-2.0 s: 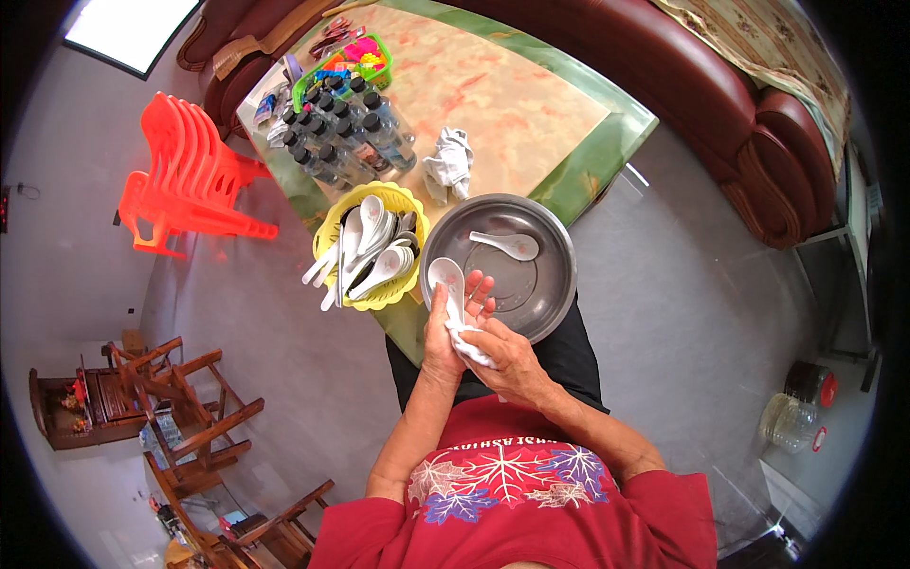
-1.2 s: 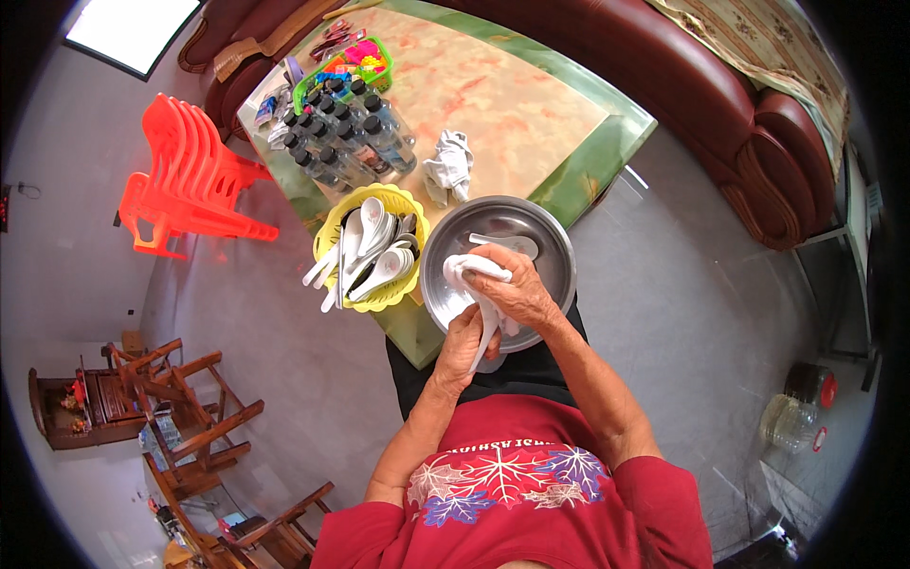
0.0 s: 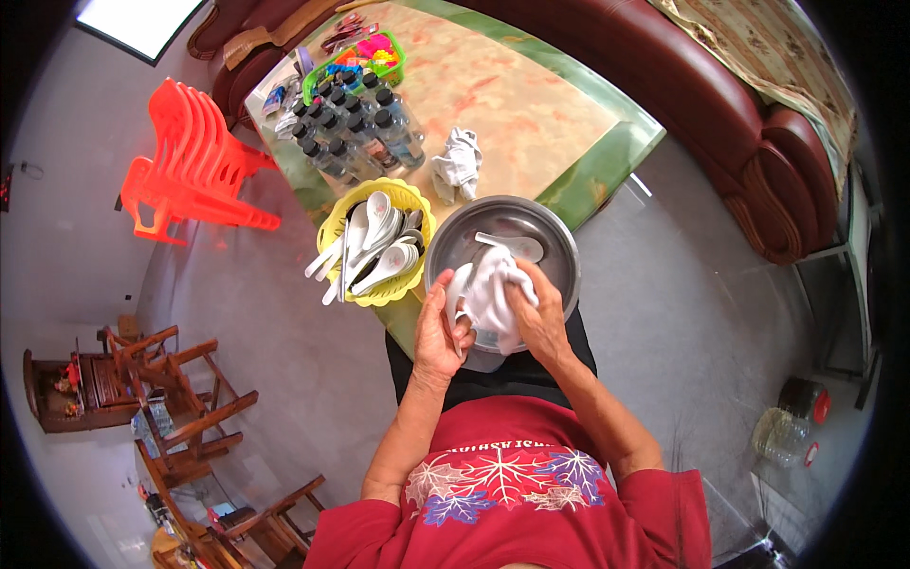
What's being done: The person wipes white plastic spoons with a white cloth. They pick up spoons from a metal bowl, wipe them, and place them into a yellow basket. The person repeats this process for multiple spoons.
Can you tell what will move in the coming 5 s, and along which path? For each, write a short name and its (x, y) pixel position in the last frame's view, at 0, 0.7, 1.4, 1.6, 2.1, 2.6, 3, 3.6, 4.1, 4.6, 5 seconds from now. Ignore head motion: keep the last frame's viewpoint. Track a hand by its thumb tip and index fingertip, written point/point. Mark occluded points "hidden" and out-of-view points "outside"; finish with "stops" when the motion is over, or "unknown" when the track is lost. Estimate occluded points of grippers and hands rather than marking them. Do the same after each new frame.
white plastic spoon: (455, 294) (458, 292) (378, 263) (370, 234) (373, 218) stops
white plastic spoon: (513, 245) (513, 245) (513, 245) (513, 245) (513, 245) (515, 246) (513, 255) (497, 226) (474, 236) (482, 256) (491, 274)
white wiping cloth: (495, 292) (456, 318) (474, 391) (474, 390) (478, 386) (479, 386) (481, 383) (481, 390) (471, 412) (501, 244) (496, 311)
left hand: (440, 290)/(447, 276) (423, 288)/(465, 282) (379, 265)/(375, 258) (369, 241)/(360, 233) (370, 223)/(359, 221) (482, 239)/(484, 226) (500, 263)/(488, 261) (472, 249)/(465, 244) (461, 263)/(459, 264) (479, 286)/(484, 290) (474, 296)/(485, 312)
right hand: (507, 284)/(507, 263) (459, 334)/(463, 318) (479, 392)/(471, 385) (483, 392)/(472, 384) (487, 387)/(478, 382) (487, 386)/(486, 384) (489, 385)/(482, 379) (489, 392)/(483, 388) (482, 418)/(474, 401) (510, 265)/(512, 239) (496, 322)/(496, 307)

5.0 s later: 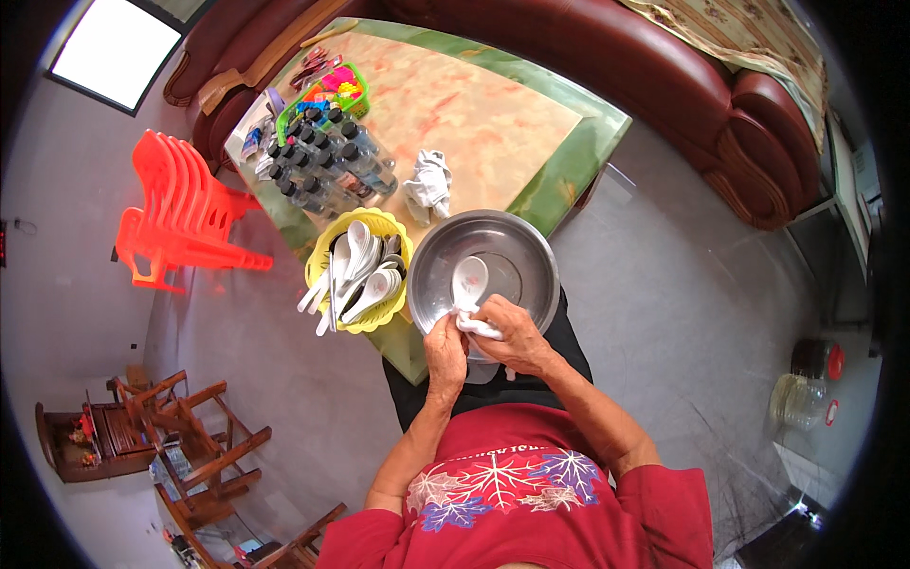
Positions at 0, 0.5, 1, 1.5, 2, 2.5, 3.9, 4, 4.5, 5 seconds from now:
white plastic spoon: (466, 289) (468, 301) (462, 294) (459, 306) (466, 320) (473, 333) (471, 303) (471, 301) (472, 280) (448, 277)
white wiping cloth: (475, 324) (475, 281) (481, 281) (474, 276) (475, 293) (469, 276) (488, 290) (494, 281) (486, 295) (481, 312)
left hand: (453, 312)/(466, 326) (469, 319)/(468, 310) (470, 316)/(463, 293) (469, 321)/(468, 303) (477, 327)/(478, 336) (469, 328)/(484, 332) (472, 321)/(465, 321) (469, 319)/(463, 318) (475, 322)/(467, 314) (451, 287)/(453, 274)
right hand: (477, 335)/(475, 320) (483, 287)/(480, 261) (473, 289)/(474, 264) (472, 281)/(475, 243) (475, 284)/(467, 250) (475, 271)/(469, 245) (497, 280)/(494, 272) (510, 263)/(505, 259) (477, 293)/(468, 298) (467, 310)/(469, 323)

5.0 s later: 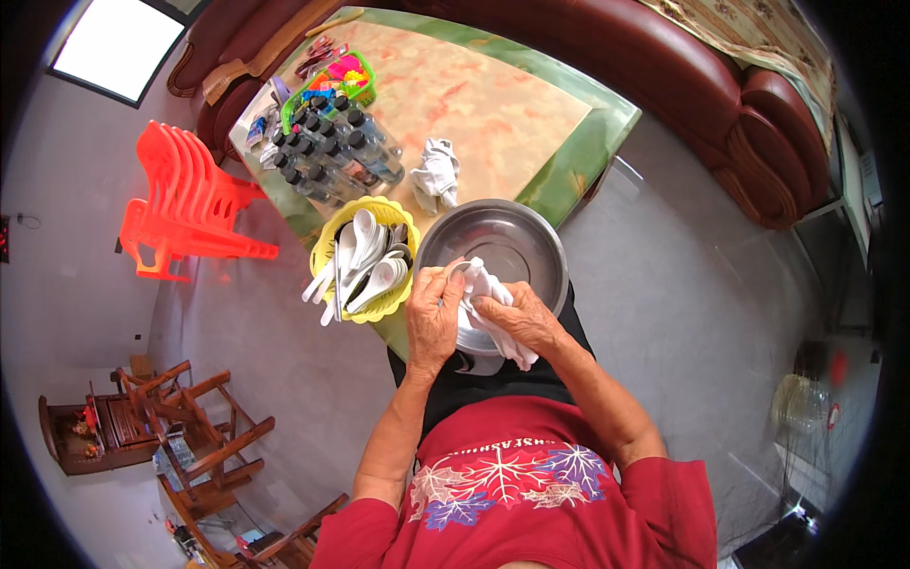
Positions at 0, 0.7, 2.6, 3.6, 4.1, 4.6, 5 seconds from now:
white plastic spoon: (458, 267) (457, 291) (424, 295) (440, 298) (441, 293) (442, 288) (440, 296)
white wiping cloth: (491, 303) (489, 294) (461, 338) (450, 341) (456, 268) (455, 323) (482, 270)
left hand: (461, 277)/(463, 263) (440, 270)/(441, 255) (388, 273)/(408, 251) (406, 283)/(434, 257) (445, 291)/(472, 271) (416, 281)/(425, 257) (425, 285)/(439, 269)
right hand: (477, 301)/(478, 314) (497, 305)/(492, 278) (477, 370)/(469, 343) (459, 362)/(445, 332) (465, 275)/(457, 250) (469, 341)/(457, 313) (489, 283)/(490, 251)

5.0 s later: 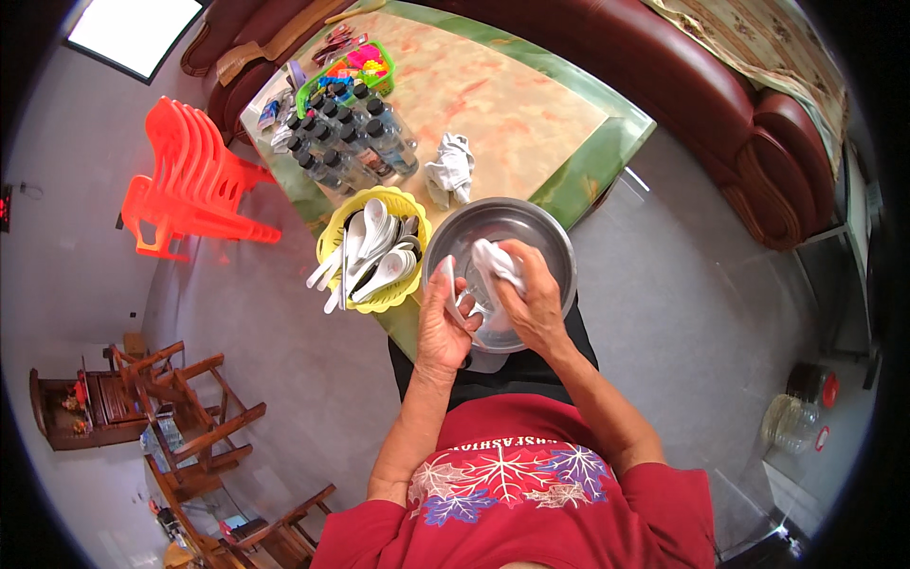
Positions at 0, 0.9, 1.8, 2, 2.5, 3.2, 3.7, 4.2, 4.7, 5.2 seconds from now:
white plastic spoon: (449, 290) (470, 314) (475, 319) (484, 326) (449, 289) (450, 292) (451, 298) (470, 299) (459, 313) (441, 294)
white wiping cloth: (495, 266) (471, 275) (462, 316) (462, 277) (471, 301) (450, 285) (454, 339) (466, 327) (456, 288) (469, 338)
left hand: (435, 278)/(450, 264) (438, 287)/(476, 274) (436, 295)/(482, 285) (458, 292)/(491, 275) (434, 286)/(455, 262) (438, 281)/(462, 257) (439, 297)/(456, 286) (449, 299)/(476, 286) (433, 289)/(454, 269) (420, 294)/(438, 276)
right hand: (501, 279)/(504, 248) (479, 298)/(468, 265) (476, 330)/(457, 309) (480, 288)/(465, 264) (474, 298)/(462, 291) (466, 298)/(447, 268) (475, 350)/(450, 326) (478, 342)/(463, 322) (473, 303)/(456, 274) (483, 359)/(464, 332)

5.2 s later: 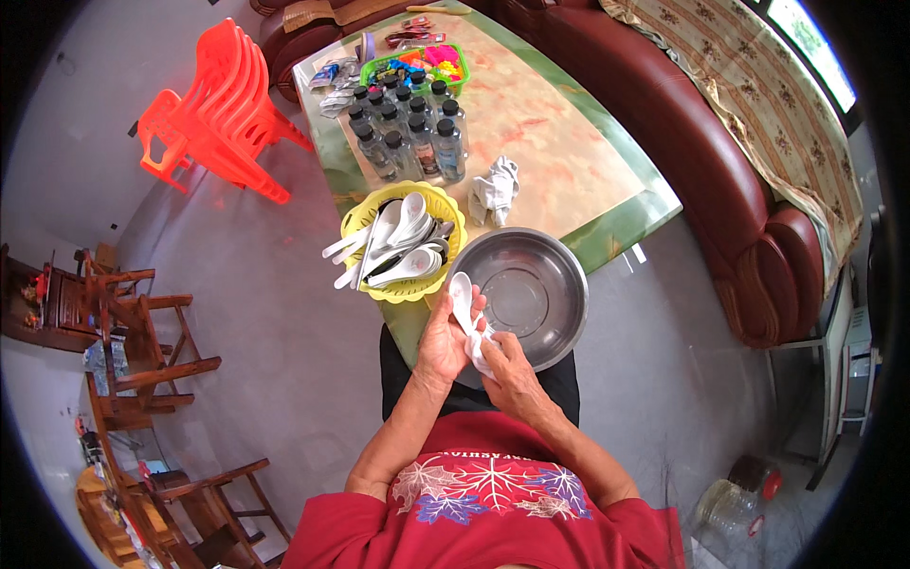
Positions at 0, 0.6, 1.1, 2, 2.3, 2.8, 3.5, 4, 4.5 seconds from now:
white plastic spoon: (462, 302) (470, 304) (410, 261) (401, 213) stops
white wiping cloth: (481, 350) (476, 345) (507, 376) (593, 360) (567, 364) (565, 393) (571, 399) (590, 394) (592, 400)
round metal bowl: (516, 299) (516, 299) (516, 299) (516, 299) (514, 301) (521, 317) (519, 327) (531, 320) (538, 320)
left hand: (443, 296)/(462, 285) (455, 296)/(474, 293) (401, 250)/(400, 253) (398, 221)/(386, 201) (414, 238)/(403, 219) (450, 305)/(446, 292) (462, 338)/(462, 320) (422, 310)/(426, 313) (384, 280)/(363, 251)
right hand: (487, 373)/(479, 343) (482, 365)/(475, 343) (506, 386)/(505, 364) (591, 348)/(592, 346) (560, 336)/(575, 336) (566, 362)/(559, 365) (573, 365)/(568, 370) (591, 360)/(589, 363) (597, 366)/(591, 366)

